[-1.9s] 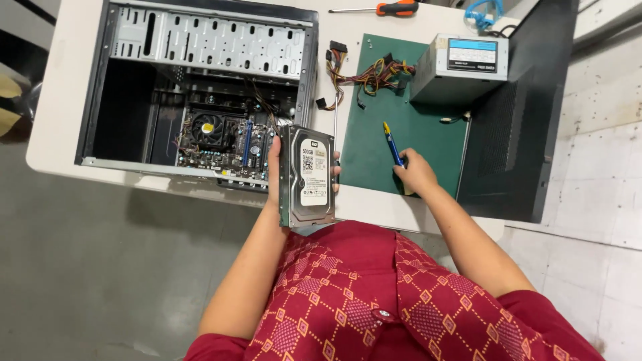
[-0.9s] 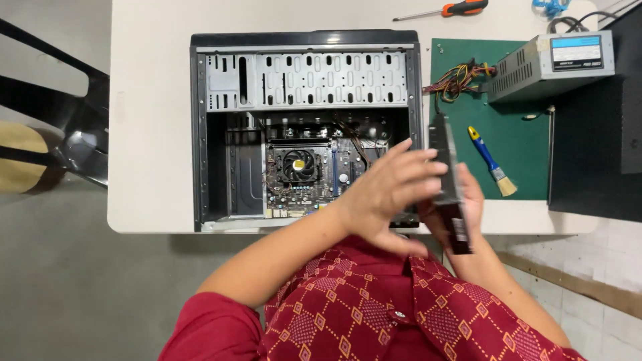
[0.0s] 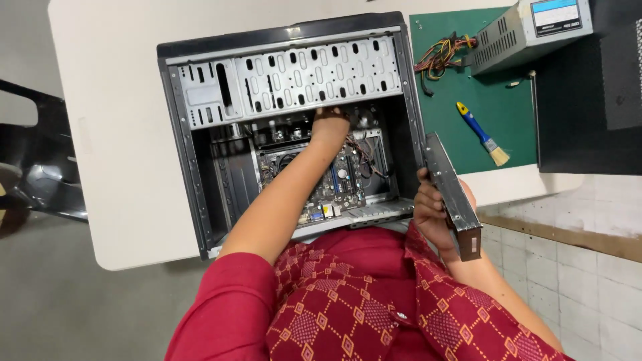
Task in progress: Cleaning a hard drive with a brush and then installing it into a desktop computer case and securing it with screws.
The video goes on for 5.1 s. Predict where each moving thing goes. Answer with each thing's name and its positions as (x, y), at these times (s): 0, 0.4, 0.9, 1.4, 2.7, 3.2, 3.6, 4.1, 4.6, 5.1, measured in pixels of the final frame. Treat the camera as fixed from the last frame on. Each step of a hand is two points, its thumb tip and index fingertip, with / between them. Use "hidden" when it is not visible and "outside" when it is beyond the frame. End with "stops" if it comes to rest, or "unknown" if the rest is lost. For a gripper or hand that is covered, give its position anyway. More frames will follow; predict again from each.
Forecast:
hard drive with white label: (452, 196) (422, 192) (360, 164) (349, 136) (339, 134) (329, 129) (332, 122) (333, 116) (332, 115) (326, 115)
bundle of thin internal case wires: (361, 152) (336, 164) (293, 192) (315, 197) stops
left hand: (342, 129)/(341, 119) (320, 141)/(325, 143) (308, 137)/(299, 127) (366, 159)/(326, 127) (344, 150)/(326, 127) (345, 152)/(320, 121) (327, 144)/(320, 118) (332, 124)/(319, 114) (336, 118)/(321, 111) (336, 110)/(321, 105)
right hand: (447, 178)/(423, 171) (442, 179)/(421, 171) (368, 145)/(374, 147) (343, 127)/(349, 126) (329, 139)/(335, 123) (324, 120)/(334, 123) (320, 124)/(333, 109) (320, 119)/(335, 100) (321, 120)/(333, 116) (322, 113)/(326, 100)

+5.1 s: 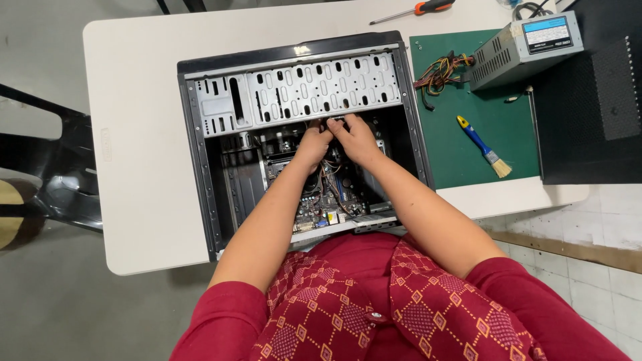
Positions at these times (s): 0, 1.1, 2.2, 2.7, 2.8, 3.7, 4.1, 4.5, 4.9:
hard drive with white label: (334, 121) (338, 122) (337, 121) (337, 118) (338, 119) (347, 121) stops
left hand: (344, 115)/(329, 113) (334, 144)/(336, 133) (349, 118)/(331, 108) (346, 113)/(334, 110) (349, 115)/(334, 113) (352, 114)/(339, 115) (346, 115)/(331, 116) (346, 113)/(328, 110) (347, 113)/(331, 110)
right hand: (330, 119)/(334, 108) (335, 126)/(345, 132) (343, 123)/(343, 117) (340, 125)/(341, 116) (339, 125)/(340, 115) (338, 129)/(342, 114) (343, 124)/(344, 117) (342, 125)/(346, 128) (341, 125)/(346, 115)

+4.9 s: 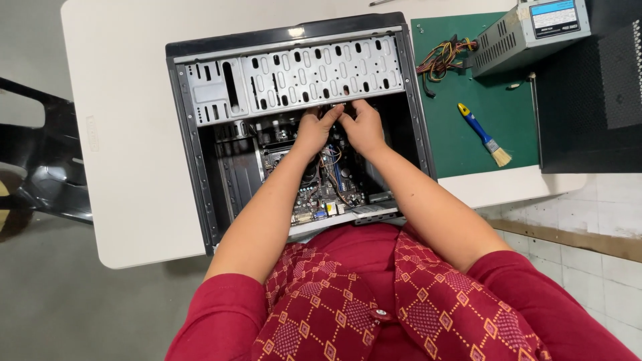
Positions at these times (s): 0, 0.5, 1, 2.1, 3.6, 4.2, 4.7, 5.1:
hard drive with white label: (345, 108) (346, 109) (343, 115) (355, 140) (343, 130) (340, 123) stops
left hand: (346, 101)/(328, 97) (347, 102)/(328, 98) (350, 129)/(335, 123) (353, 152)/(352, 137) (351, 113)/(327, 98) (354, 116)/(323, 109) (357, 109)/(323, 105) (352, 124)/(321, 111)
right hand: (339, 113)/(344, 103) (340, 105)/(350, 101) (352, 106)/(354, 106) (370, 137)/(371, 109) (338, 159)/(358, 144) (337, 148)/(353, 125) (334, 136)/(347, 109) (334, 149)/(346, 135)

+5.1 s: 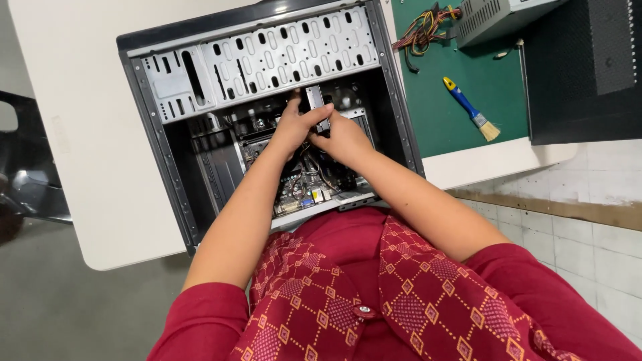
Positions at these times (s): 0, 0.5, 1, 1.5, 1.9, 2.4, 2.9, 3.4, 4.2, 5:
hard drive with white label: (316, 107) (320, 106) (319, 104) (320, 106) (319, 107) (319, 106) (320, 106) (320, 106) (326, 109) (338, 115)
left hand: (330, 111)/(299, 98) (335, 106)/(300, 96) (333, 97)/(300, 96) (331, 100)/(299, 93) (329, 100)/(298, 92) (337, 98)/(305, 90) (329, 100)/(299, 93) (333, 108)/(296, 99) (332, 128)/(326, 110) (331, 119)/(330, 118)
right hand: (313, 139)/(325, 122) (315, 135)/(327, 131) (314, 131)/(327, 128) (330, 134)/(325, 94) (334, 124)/(327, 95) (336, 125)/(330, 103) (337, 124)/(330, 107) (334, 108)/(334, 107) (323, 101)/(339, 120) (344, 127)/(357, 131)

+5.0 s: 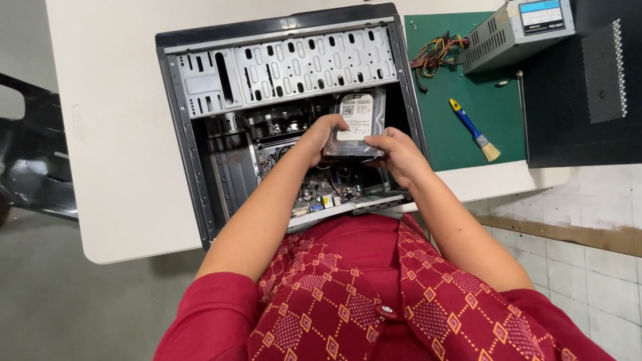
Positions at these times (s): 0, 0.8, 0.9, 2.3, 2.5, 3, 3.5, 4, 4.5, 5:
hard drive with white label: (356, 123) (369, 125) (367, 129) (345, 120) (347, 119) (345, 123) (338, 125) (338, 123) (328, 117) (326, 115)
bundle of thin internal case wires: (330, 178) (328, 170) (329, 173) (328, 165) (327, 160) (327, 166) (322, 163) (315, 158) stops
left hand: (349, 126)/(346, 127) (331, 118)/(329, 111) (333, 122)/(344, 99) (333, 136)/(326, 124) (339, 125)/(338, 130) (341, 123)/(337, 124) (332, 131)/(330, 129) (332, 122)/(331, 122) (342, 109)/(325, 120) (339, 103)/(316, 116)
right hand: (363, 134)/(374, 139) (378, 137)/(389, 140) (379, 137)/(389, 139) (352, 136)/(362, 123) (349, 133)/(361, 122) (342, 136)/(356, 123) (336, 145)/(348, 127) (337, 142)/(348, 120) (327, 139)/(337, 115) (317, 135)/(332, 104)

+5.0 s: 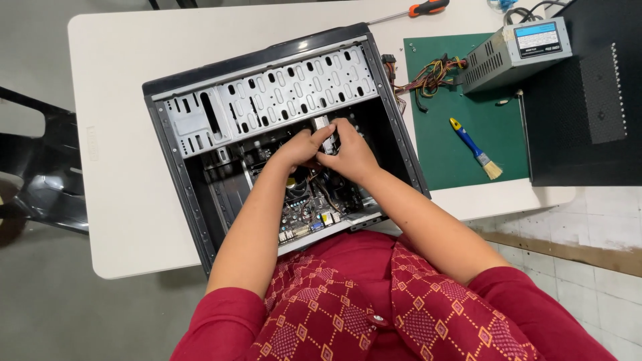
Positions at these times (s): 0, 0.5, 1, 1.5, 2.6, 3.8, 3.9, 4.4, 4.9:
blue and yellow brush: (475, 148) (475, 148) (475, 148) (475, 148) (475, 148) (475, 148) (475, 148) (475, 148) (487, 134)
left hand: (336, 125)/(315, 136) (335, 126)/(314, 133) (300, 92)/(300, 110) (336, 112)/(317, 108) (340, 126)/(325, 128) (320, 133)/(321, 140) (320, 135)/(322, 142) (328, 145)/(303, 136) (371, 163)/(346, 152)
right hand: (316, 156)/(330, 125) (322, 152)/(330, 124) (321, 147)/(328, 118) (322, 154)/(332, 131) (314, 146)/(325, 131) (319, 142)/(326, 133) (319, 142)/(326, 132) (367, 144)/(364, 122) (476, 139)/(479, 126)

